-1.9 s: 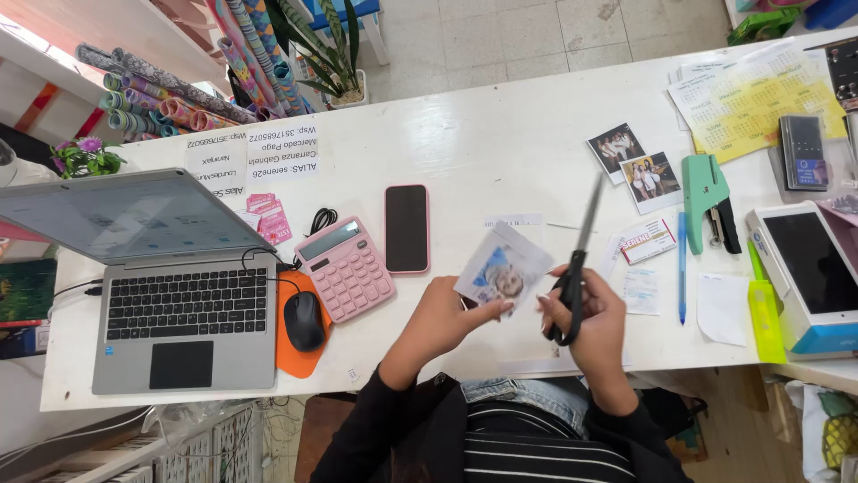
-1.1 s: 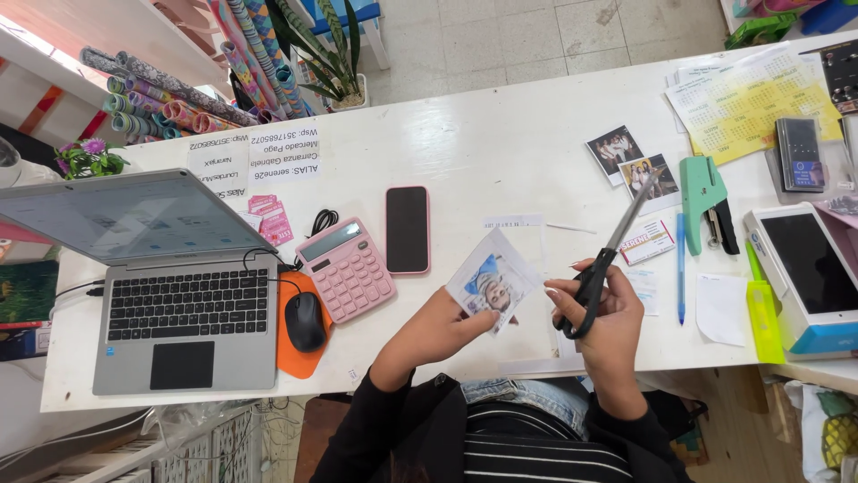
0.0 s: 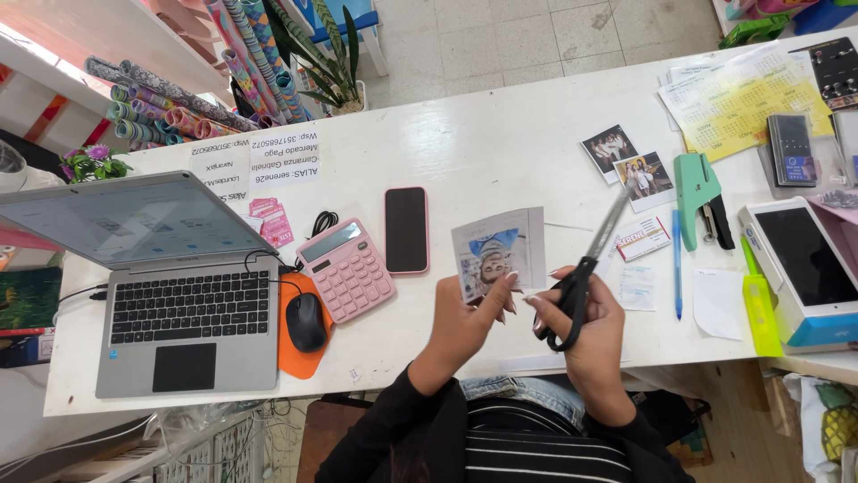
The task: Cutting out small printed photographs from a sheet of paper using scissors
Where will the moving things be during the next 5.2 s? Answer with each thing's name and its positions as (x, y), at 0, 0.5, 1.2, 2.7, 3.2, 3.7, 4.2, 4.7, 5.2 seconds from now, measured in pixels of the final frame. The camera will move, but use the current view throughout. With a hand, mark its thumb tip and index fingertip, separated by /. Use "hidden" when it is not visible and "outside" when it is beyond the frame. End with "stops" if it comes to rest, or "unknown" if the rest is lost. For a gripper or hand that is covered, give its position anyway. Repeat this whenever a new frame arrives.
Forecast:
black-handled scissors: (586, 268) (507, 317) (518, 308) (520, 303) (520, 300) (521, 301) (522, 300) stops
printed photo of a child in blue: (499, 255) (449, 242) (475, 259) (475, 259) (475, 258) (476, 257) (478, 256) (476, 257) (485, 260)
left hand: (512, 277)/(512, 299) (471, 265)/(474, 290) (492, 282)/(491, 297) (492, 281)/(495, 304) (493, 279)/(495, 303) (495, 280)/(497, 307) (496, 279)/(497, 310) (495, 280)/(498, 310) (503, 284)/(503, 313)
right hand: (532, 301)/(555, 275) (503, 358)/(482, 321) (518, 353)/(496, 317) (509, 345)/(502, 314) (506, 342)/(501, 316) (507, 343)/(501, 319) (505, 343)/(501, 320) stops

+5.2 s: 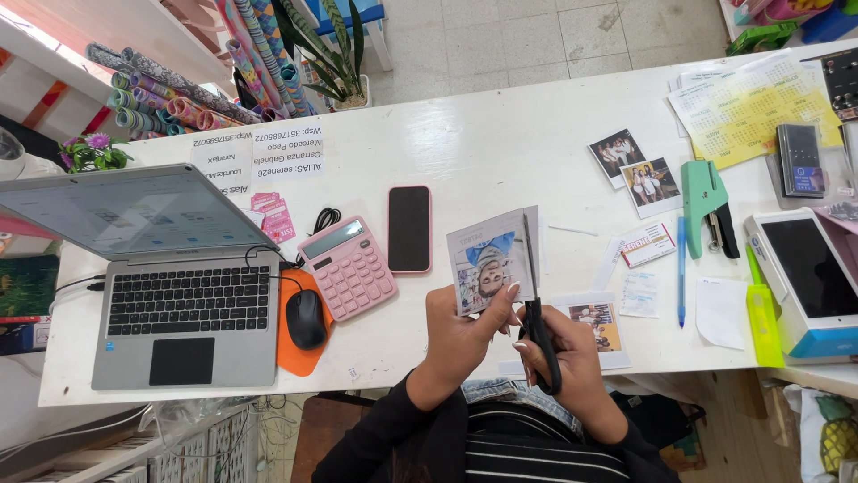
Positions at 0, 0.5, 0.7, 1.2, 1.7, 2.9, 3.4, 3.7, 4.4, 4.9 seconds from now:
black-handled scissors: (535, 305) (540, 306) (540, 305) (534, 271) (506, 279) (501, 265) stops
printed photo of a child in blue: (492, 262) (497, 264) (499, 264) (477, 248) (496, 244) (607, 177) (607, 196) stops
printed group photo with yellow patch: (595, 329) (595, 329) (595, 329) (595, 329) (595, 329) (595, 329) (595, 329) (595, 329) (523, 230) (517, 276)
left hand: (513, 287)/(511, 317) (518, 291)/(515, 317) (520, 290)/(516, 314) (497, 267)/(487, 295) (492, 264)/(479, 263) (613, 225)/(619, 184) (575, 243)/(585, 218) (569, 303)/(580, 262) (496, 244)/(508, 255) (500, 291)/(492, 310)
right hand: (516, 342)/(514, 324) (519, 339)/(516, 321) (520, 339)/(518, 323) (520, 299)/(533, 284) (516, 304)/(520, 280) (634, 192)/(661, 165) (599, 307)/(581, 275) (584, 316)/(580, 301) (546, 263)/(556, 237) (558, 261)/(560, 243)

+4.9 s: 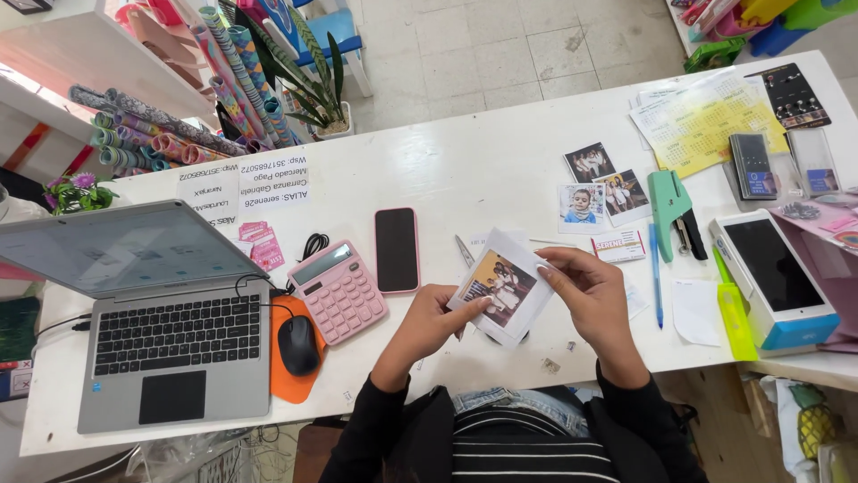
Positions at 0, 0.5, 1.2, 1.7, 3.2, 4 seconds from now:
black-handled scissors: (468, 258) (468, 258) (468, 258) (468, 258) (492, 295) (514, 282)
printed group photo with yellow patch: (500, 287) (487, 255) (520, 300) (496, 277) (466, 254) (438, 242)
left hand: (485, 303)/(479, 321) (476, 267)/(478, 295) (506, 300)/(502, 321) (490, 286)/(491, 313) (488, 271)/(484, 279) (455, 257)/(456, 267)
right hand: (537, 271)/(538, 253) (529, 276)/(534, 248) (536, 270)/(533, 257) (531, 275)/(536, 261) (502, 317)/(510, 314) (507, 303)/(494, 307)

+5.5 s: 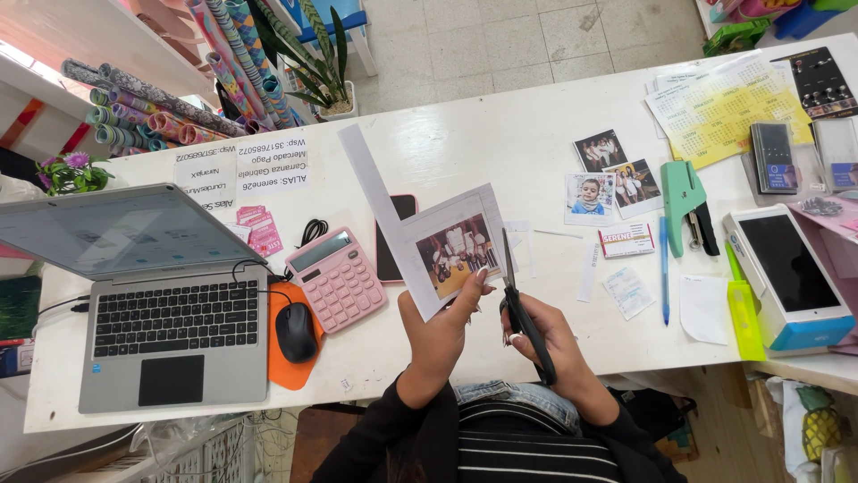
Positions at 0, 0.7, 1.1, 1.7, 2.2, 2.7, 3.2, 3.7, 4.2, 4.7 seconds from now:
right hand: (512, 333)/(505, 334) (510, 333)/(508, 334) (509, 333)/(507, 335) (510, 333)/(508, 335) (506, 335)/(511, 340) (503, 337)/(512, 345) (503, 337)/(513, 347) stops

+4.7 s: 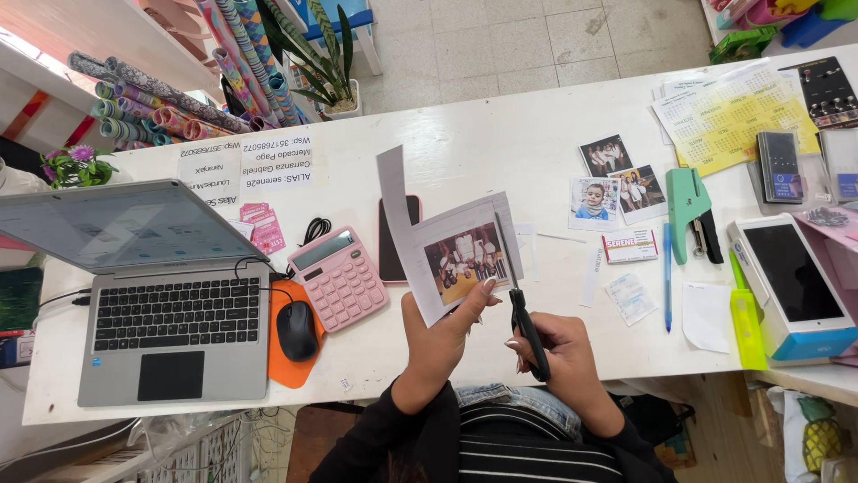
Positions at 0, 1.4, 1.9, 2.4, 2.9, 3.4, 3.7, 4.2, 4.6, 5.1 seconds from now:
black-handled scissors: (516, 295) (534, 295) (560, 272) (631, 272) (613, 263) (502, 295) stops
printed group photo with yellow patch: (464, 259) (486, 273) (483, 306) (500, 278) (494, 268) (418, 252) (429, 259) (436, 267) stops
left hand: (489, 282)/(491, 297) (512, 296)/(508, 309) (485, 338)/(475, 334) (525, 307)/(525, 288) (517, 292)/(509, 292) (459, 260)/(462, 287) (473, 267)/(472, 290) (481, 273)/(481, 288) stops
right hand: (508, 340)/(520, 355) (517, 329)/(524, 343) (518, 317)/(530, 310) (548, 281)/(566, 287) (534, 281)/(554, 284) (500, 334)/(493, 331) (508, 341)/(497, 345) stops

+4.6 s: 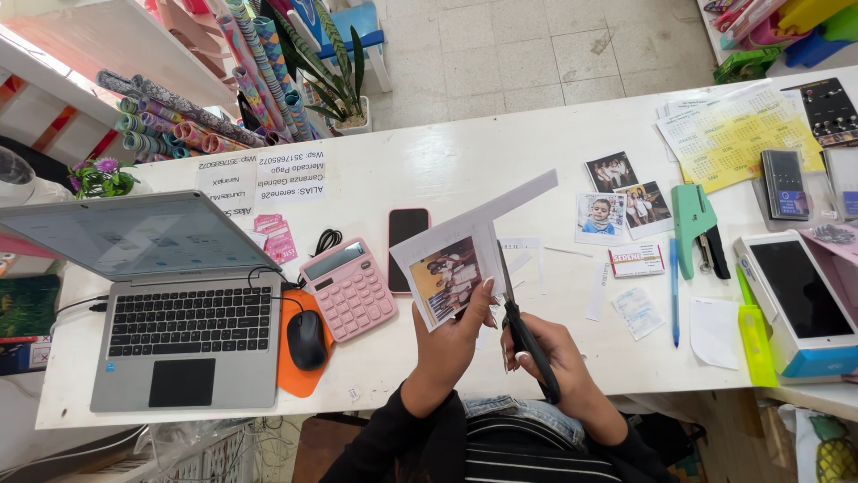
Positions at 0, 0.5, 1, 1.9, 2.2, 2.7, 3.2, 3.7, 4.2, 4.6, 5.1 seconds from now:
black-handled scissors: (512, 309) (512, 309) (512, 308) (509, 306) (509, 306) (509, 305) (509, 304) (519, 303) (525, 302) (540, 292) (611, 277)
printed group photo with yellow patch: (445, 276) (445, 276) (445, 276) (442, 277) (442, 277) (443, 276) (441, 275) (454, 281) (466, 283) (476, 283) (503, 293)
left hand: (489, 281)/(488, 294) (490, 282)/(488, 297) (490, 284)/(488, 300) (488, 283)/(486, 297) (489, 283)/(487, 298) (490, 283)/(488, 300) (489, 284)/(486, 295) (501, 293)/(493, 309) (509, 299)/(499, 313) (509, 312)/(500, 325) (491, 300)/(502, 305)
right hand: (518, 351)/(508, 356) (517, 353)/(506, 356) (519, 353)/(506, 356) (509, 353)/(510, 360) (507, 352)/(511, 361) (505, 351)/(513, 363) (508, 350)/(515, 366) (512, 346)/(519, 362) (517, 342)/(521, 361) (524, 329)/(524, 349) (542, 309)/(558, 309)

